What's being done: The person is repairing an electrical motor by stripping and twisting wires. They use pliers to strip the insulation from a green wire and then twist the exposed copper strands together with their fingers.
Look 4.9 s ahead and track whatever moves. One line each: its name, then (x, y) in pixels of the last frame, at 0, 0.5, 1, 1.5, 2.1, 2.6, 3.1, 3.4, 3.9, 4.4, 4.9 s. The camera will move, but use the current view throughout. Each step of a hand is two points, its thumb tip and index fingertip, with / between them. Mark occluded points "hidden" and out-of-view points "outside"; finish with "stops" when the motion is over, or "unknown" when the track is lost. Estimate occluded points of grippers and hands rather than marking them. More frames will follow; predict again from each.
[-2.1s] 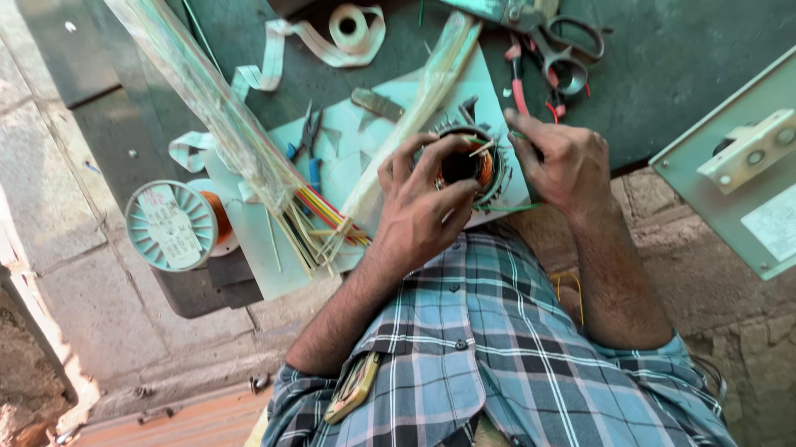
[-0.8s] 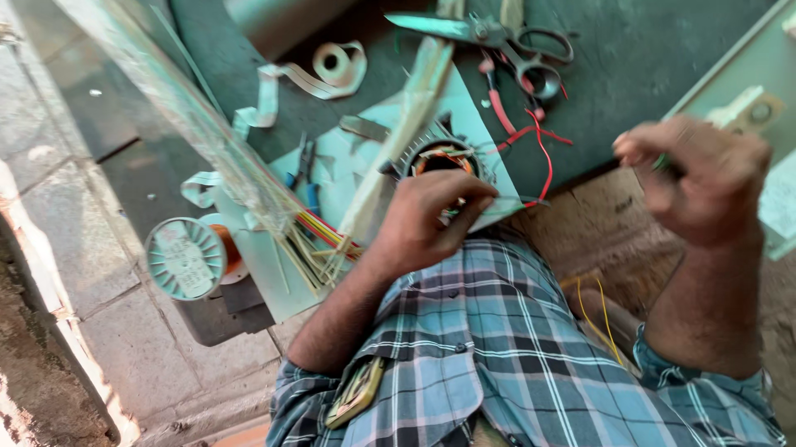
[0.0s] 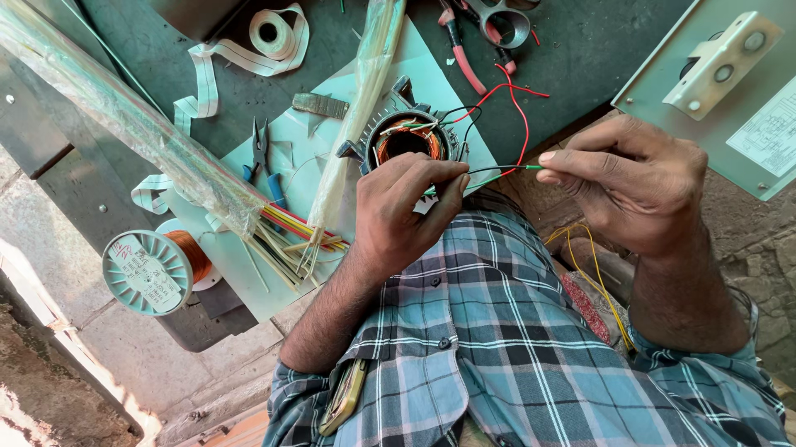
thin green wire sleeve: (535, 168) (532, 173) (554, 187) (545, 164) (525, 189) (522, 185) (524, 185) (524, 189) (519, 191) (508, 182) (511, 182)
left hand: (463, 178)/(461, 168) (463, 179)/(461, 170) (484, 188)/(485, 170) (492, 212)/(499, 193) (483, 201)/(492, 184) (481, 200)/(488, 184) (483, 201)/(486, 187) (484, 205)/(487, 191) (480, 195)/(483, 184) (472, 192)/(473, 179) (484, 191)/(487, 184)
right hand: (540, 168)/(546, 157) (540, 173)/(541, 159) (520, 189)/(535, 162) (526, 195)/(532, 199) (554, 174)/(531, 168) (556, 176)/(530, 167) (540, 178)/(532, 168) (546, 181)/(548, 175) (531, 191)/(536, 184) (520, 182)/(524, 172) (520, 188)/(532, 177)

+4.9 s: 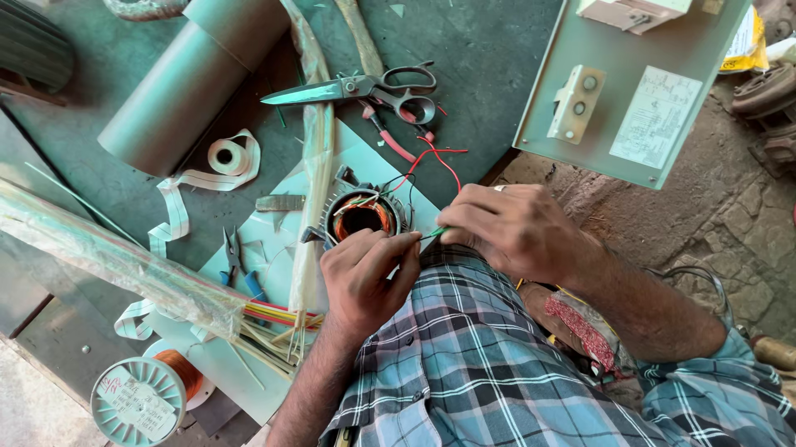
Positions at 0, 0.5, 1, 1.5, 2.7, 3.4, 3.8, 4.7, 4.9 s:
left hand: (416, 244)/(414, 238) (424, 263)/(415, 253) (420, 270)/(410, 257) (412, 265)/(406, 256) (411, 253)/(404, 247) (415, 258)/(407, 250) stops
right hand: (445, 235)/(452, 224) (462, 242)/(452, 234) (449, 241)/(439, 236) (450, 239)/(442, 233) (455, 231)/(455, 224) (453, 230)/(444, 229) (450, 232)/(445, 232) stops

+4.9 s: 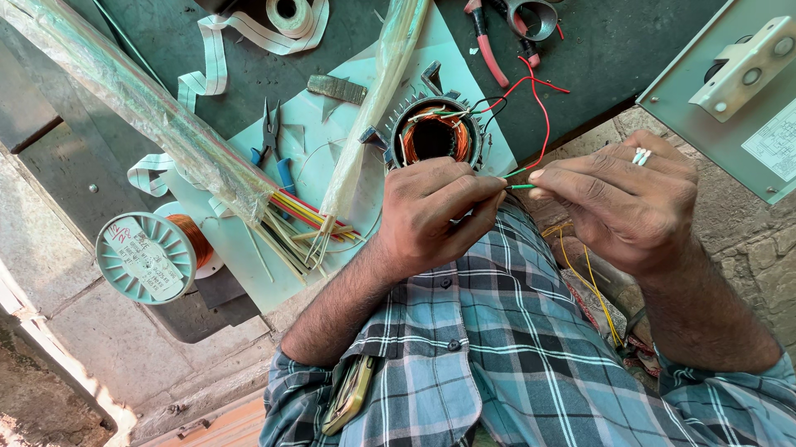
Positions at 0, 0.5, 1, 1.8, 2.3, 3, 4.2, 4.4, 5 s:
thin green wire sleeve: (525, 186) (525, 188) (537, 172) (521, 180) (514, 184) (510, 185) (498, 188) (538, 182) (500, 187)
left hand: (499, 199)/(498, 185) (506, 200)/(502, 186) (490, 187)/(486, 175) (479, 186)/(480, 174) (486, 196)/(484, 186) (478, 188)/(482, 183) (477, 189)/(478, 187) (473, 185)/(471, 185) (484, 194)/(486, 192)
right hand: (547, 179)/(543, 177) (531, 191)/(539, 184) (559, 167)/(562, 163) (529, 180)/(538, 171) (546, 189)/(525, 173) (524, 190)/(532, 178) (507, 194)/(517, 183) (511, 194)/(514, 177) (497, 182)/(505, 192)

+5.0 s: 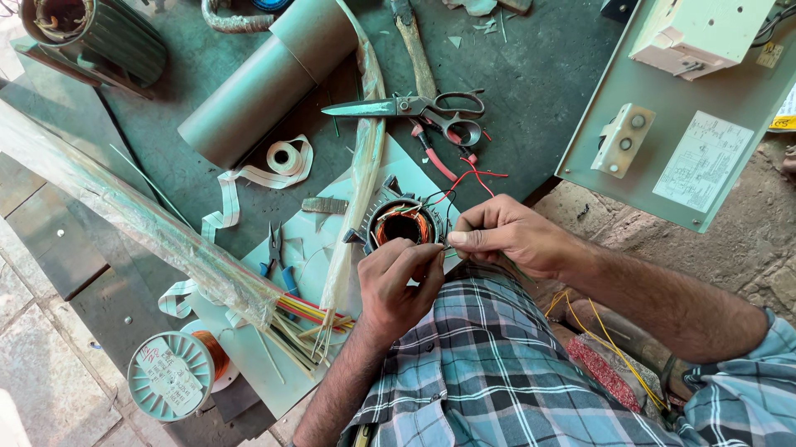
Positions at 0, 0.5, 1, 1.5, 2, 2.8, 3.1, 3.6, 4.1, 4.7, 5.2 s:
left hand: (438, 252)/(437, 250) (437, 255)/(437, 252) (430, 249)/(427, 240) (434, 253)/(426, 239) (426, 249)/(420, 241) stops
right hand: (449, 243)/(459, 250) (455, 253)/(451, 246) (464, 243)/(456, 233) (460, 243)/(448, 237) (469, 230)/(458, 228) (464, 235)/(453, 236) (462, 235)/(449, 227) (469, 235)/(448, 228) (464, 235)/(447, 226) (469, 232)/(454, 225) (462, 237)/(450, 225)

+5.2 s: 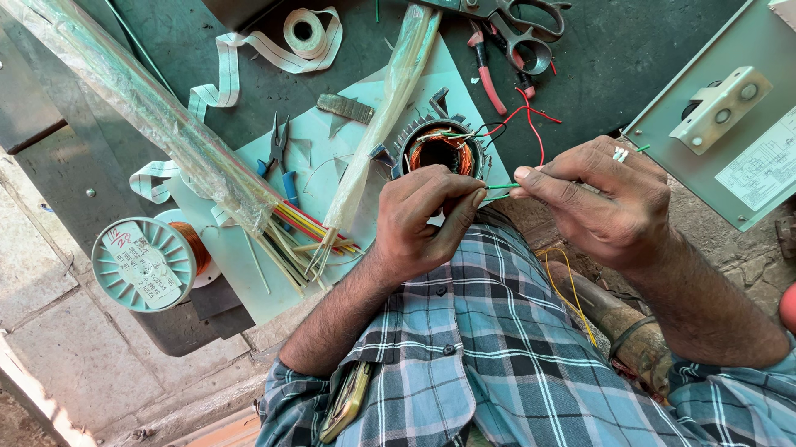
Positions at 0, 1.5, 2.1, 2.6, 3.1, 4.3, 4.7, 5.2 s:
thin green wire sleeve: (512, 185) (534, 181) (515, 184) (513, 184) (522, 181) (571, 170) (494, 195) (497, 179)
left hand: (480, 195)/(478, 187) (474, 189)/(471, 181) (472, 192)/(470, 184) (474, 194)/(474, 186) (464, 186)/(463, 183) (466, 189)/(464, 187) (472, 199)/(473, 193) (454, 182)/(453, 184)
right hand: (523, 186)/(519, 169) (517, 191)/(531, 174) (519, 193)/(528, 183) (524, 189)/(525, 183) (545, 175)/(543, 178) (511, 187)/(505, 182) (507, 196)/(508, 185) (518, 188)/(521, 171)

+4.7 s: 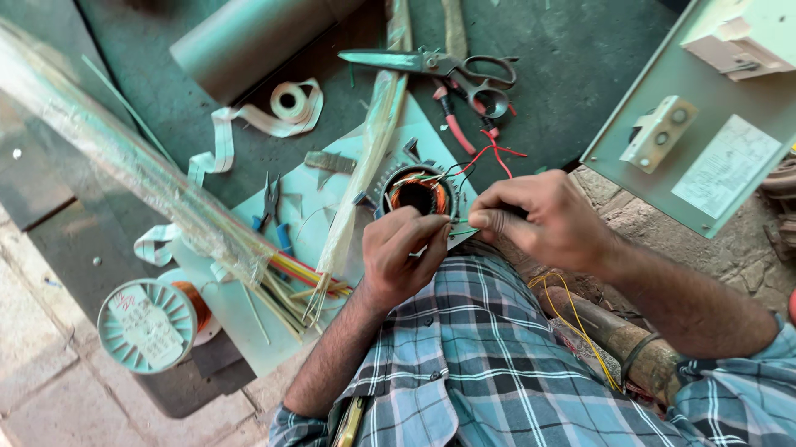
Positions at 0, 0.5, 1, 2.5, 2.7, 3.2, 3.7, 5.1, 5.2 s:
thin green wire sleeve: (465, 221) (466, 207) (471, 207) (447, 198) (459, 199) (505, 192) (514, 198) (487, 196) (489, 193)
left hand: (447, 227)/(445, 221) (430, 213)/(430, 215) (425, 211)/(425, 213) (405, 204)/(405, 204) (418, 212)/(416, 210) (419, 210)/(419, 210) (428, 214)/(428, 214) (418, 221)/(414, 216) (418, 219)/(414, 212)
right hand: (478, 222)/(478, 211) (483, 213)/(482, 198) (482, 213)/(484, 200) (470, 209)/(484, 196) (475, 197)/(479, 198) (672, 364)/(649, 342) outside (574, 173)/(563, 203) (568, 191)/(598, 213)

